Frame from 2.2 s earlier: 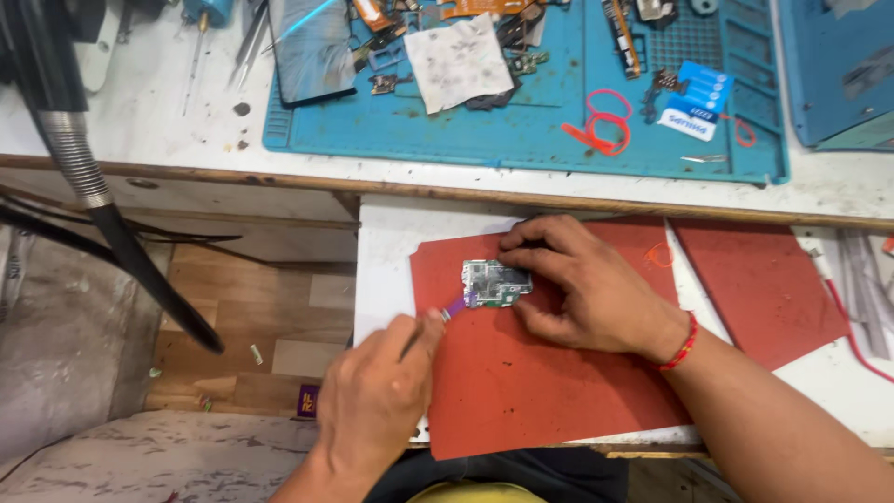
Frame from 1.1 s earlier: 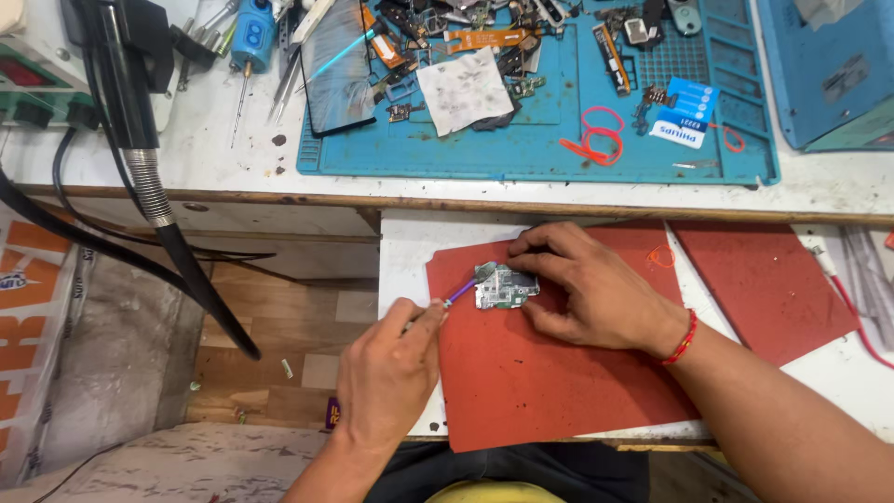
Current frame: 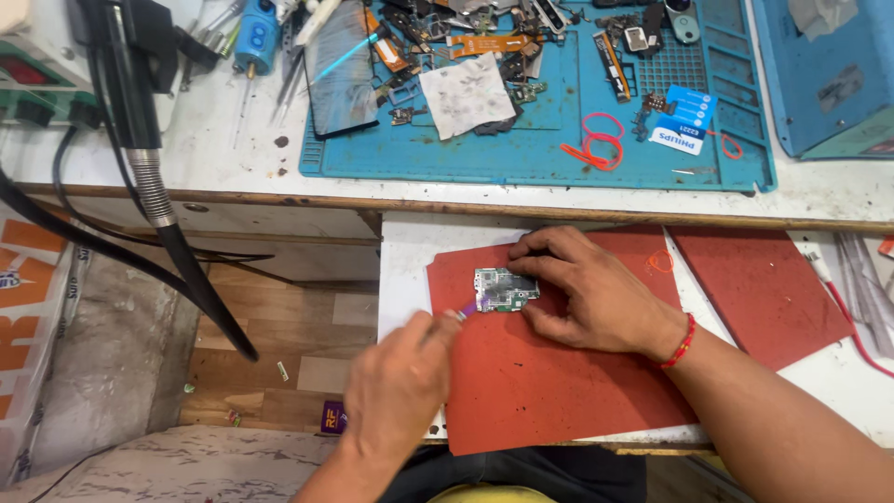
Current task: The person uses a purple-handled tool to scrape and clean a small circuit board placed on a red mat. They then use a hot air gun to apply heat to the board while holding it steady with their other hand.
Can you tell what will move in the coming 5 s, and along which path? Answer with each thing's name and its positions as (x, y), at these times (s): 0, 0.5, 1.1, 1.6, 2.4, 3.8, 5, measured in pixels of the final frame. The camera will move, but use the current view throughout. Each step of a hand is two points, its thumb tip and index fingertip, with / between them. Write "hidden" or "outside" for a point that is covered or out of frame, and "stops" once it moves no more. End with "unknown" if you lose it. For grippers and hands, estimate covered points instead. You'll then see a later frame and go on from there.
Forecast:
purple-handled toothbrush: (462, 314) (476, 331) (493, 345) (530, 325) (528, 318) (533, 311) (527, 341)
left hand: (446, 332)/(452, 317) (459, 350)/(463, 337) (494, 362)/(504, 324) (499, 339)/(474, 295) (487, 339)/(460, 298) (486, 342)/(461, 289) (497, 342)/(471, 284)
right hand: (532, 313)/(511, 266) (532, 315)/(511, 265) (494, 396)/(483, 340) (565, 394)/(539, 323) (555, 383)/(542, 319) (564, 383)/(541, 318) (576, 412)/(533, 339)

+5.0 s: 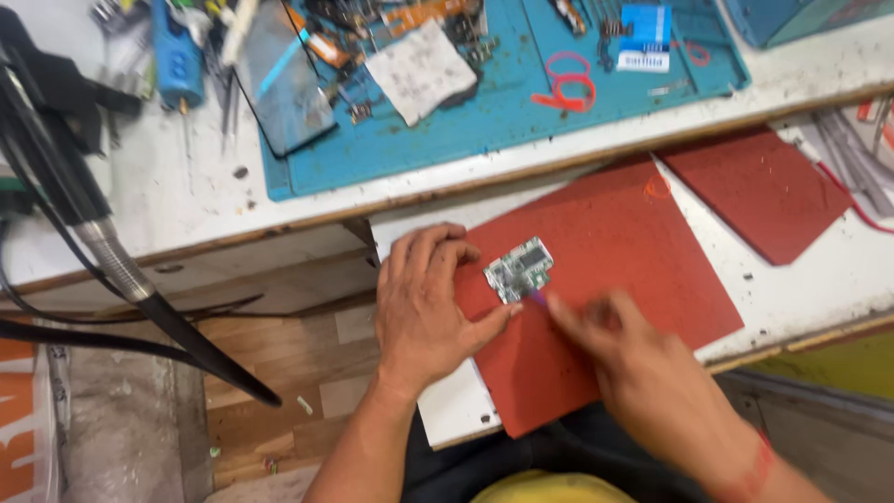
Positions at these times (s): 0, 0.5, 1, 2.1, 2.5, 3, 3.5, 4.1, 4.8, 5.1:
purple-handled toothbrush: (541, 299) (516, 300) (538, 285) (546, 291) (526, 289) (532, 280) (558, 260) (522, 296) (531, 303) (534, 278)
left hand: (513, 308)/(473, 260) (505, 309)/(476, 265) (504, 308)/(476, 270) (503, 308)/(474, 271) (501, 312)/(472, 274) (506, 308)/(474, 271) (508, 315)/(472, 279) (510, 317)/(471, 259) stops
right hand: (606, 352)/(546, 295) (579, 350)/(521, 300) (594, 336)/(543, 279) (603, 353)/(552, 291) (585, 346)/(531, 292) (590, 343)/(539, 279) (589, 314)/(564, 262) (596, 358)/(537, 302) (596, 361)/(540, 301) (584, 340)/(536, 291)

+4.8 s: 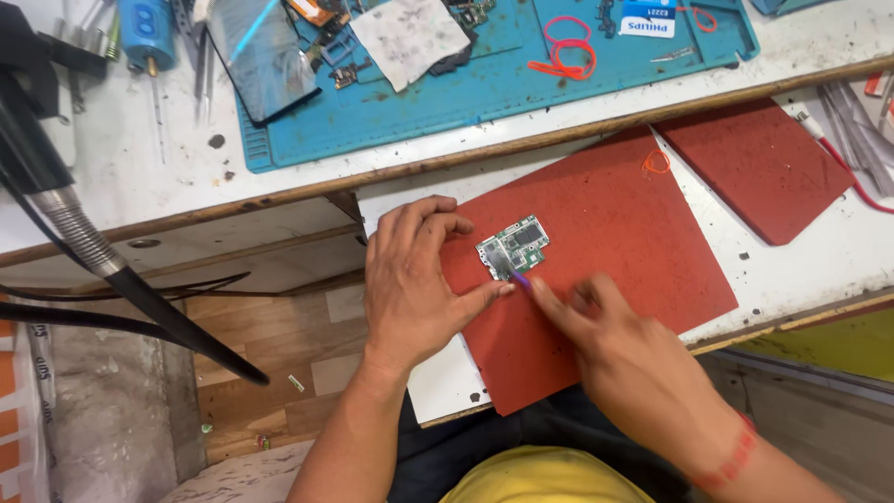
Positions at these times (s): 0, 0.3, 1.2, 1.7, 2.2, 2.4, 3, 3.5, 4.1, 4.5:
purple-handled toothbrush: (524, 282) (527, 256) (533, 256) (497, 263) (519, 281) (516, 282) (547, 237) (548, 250) (553, 275) (525, 279)
left hand: (506, 292)/(466, 233) (503, 286)/(465, 237) (505, 290)/(469, 247) (498, 292)/(469, 241) (503, 289)/(474, 247) (499, 289)/(475, 248) (500, 284)/(469, 239) (505, 284)/(470, 247) stops
right hand: (589, 341)/(534, 281) (578, 320)/(529, 270) (590, 306)/(545, 253) (560, 312)/(509, 265) (587, 332)/(529, 278) (581, 333)/(525, 286) (589, 287)/(557, 236) (599, 309)/(560, 250) (605, 325)/(562, 260) (590, 328)/(530, 276)

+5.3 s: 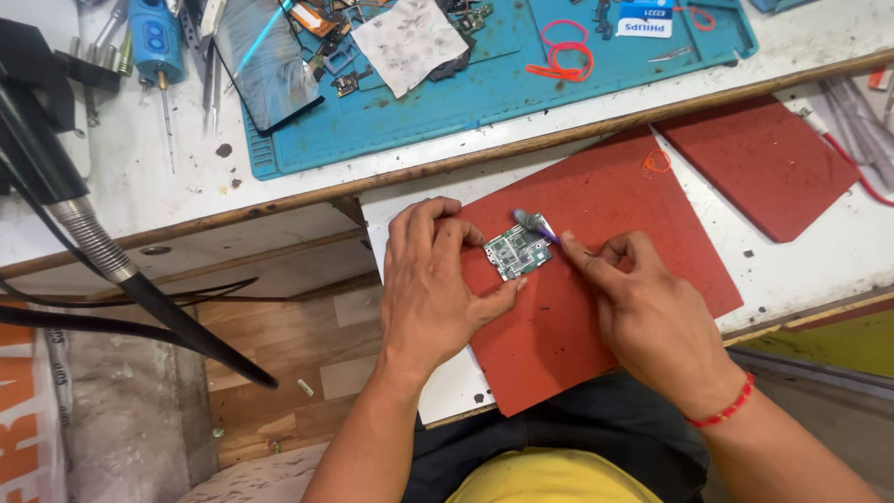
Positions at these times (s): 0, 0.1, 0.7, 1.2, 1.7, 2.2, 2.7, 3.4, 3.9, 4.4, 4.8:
purple-handled toothbrush: (552, 239) (525, 275) (551, 266) (552, 254) (563, 242) (542, 259) (532, 269) (540, 256) (515, 252) (561, 248) (548, 274)
left hand: (514, 285)/(475, 245) (514, 286)/(478, 242) (522, 292)/(480, 242) (519, 292)/(486, 249) (520, 291)/(489, 251) (516, 290)/(479, 252) (517, 288)/(484, 256) (519, 281)/(479, 247) (521, 288)/(473, 242) (526, 292)/(487, 239) (522, 288)/(495, 242)
right hand: (601, 284)/(564, 236) (592, 326)/(534, 273) (611, 309)/(557, 260) (602, 305)/(560, 247) (610, 294)/(576, 243) (595, 313)/(552, 254) (585, 323)/(541, 269) (597, 308)/(551, 253) (581, 304)/(529, 251) (623, 293)/(570, 237) (610, 322)/(557, 268)

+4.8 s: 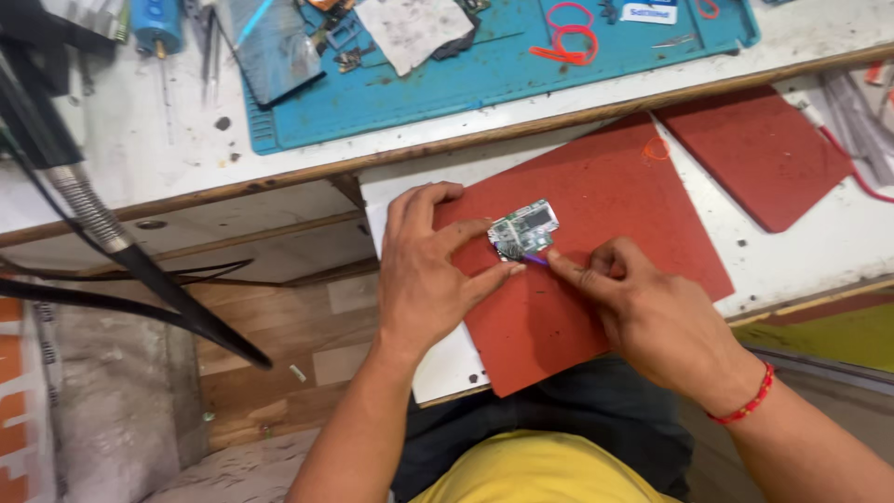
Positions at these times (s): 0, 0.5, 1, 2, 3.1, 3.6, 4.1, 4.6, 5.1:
purple-handled toothbrush: (539, 260) (533, 261) (581, 234) (557, 237) (535, 256) (522, 252) (542, 250) (557, 228) (553, 234)
left hand: (512, 272)/(486, 226) (513, 274)/(485, 229) (616, 374)/(581, 296) (650, 421)/(613, 357) (515, 260)/(489, 216) (518, 262)/(485, 202) (514, 266)/(487, 220) stops
right hand: (599, 308)/(548, 254) (593, 305)/(546, 259) (634, 279)/(590, 233) (597, 278)/(569, 237) (599, 306)/(547, 258) (591, 302)/(536, 252) (605, 296)/(549, 243) (607, 271)/(565, 224) (610, 290)/(568, 229)

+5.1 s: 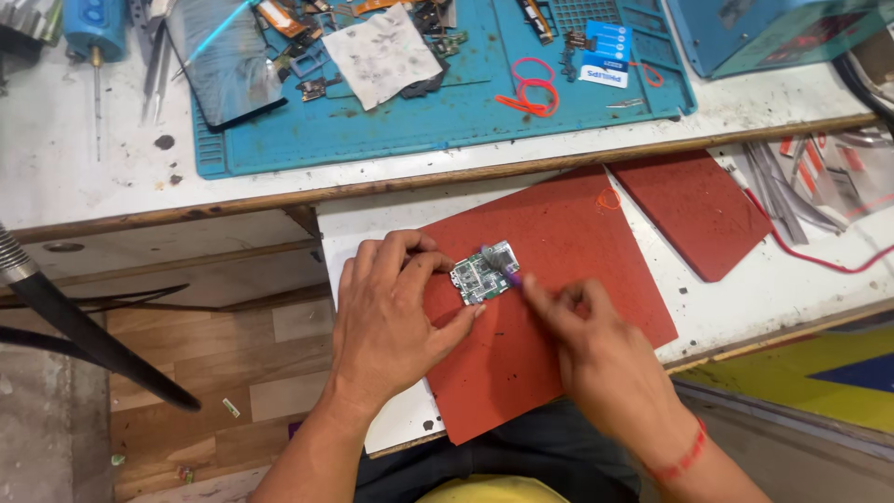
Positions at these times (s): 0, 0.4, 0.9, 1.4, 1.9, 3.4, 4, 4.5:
purple-handled toothbrush: (514, 279) (488, 286) (526, 265) (536, 270) (511, 261) (521, 258) (493, 303) (514, 318)
right hand: (567, 338)/(528, 277) (541, 336)/(499, 285) (569, 310)/(538, 263) (578, 329)/(547, 274) (558, 326)/(523, 276) (560, 307)/(529, 256) (556, 352)/(503, 305) (570, 377)/(518, 314)

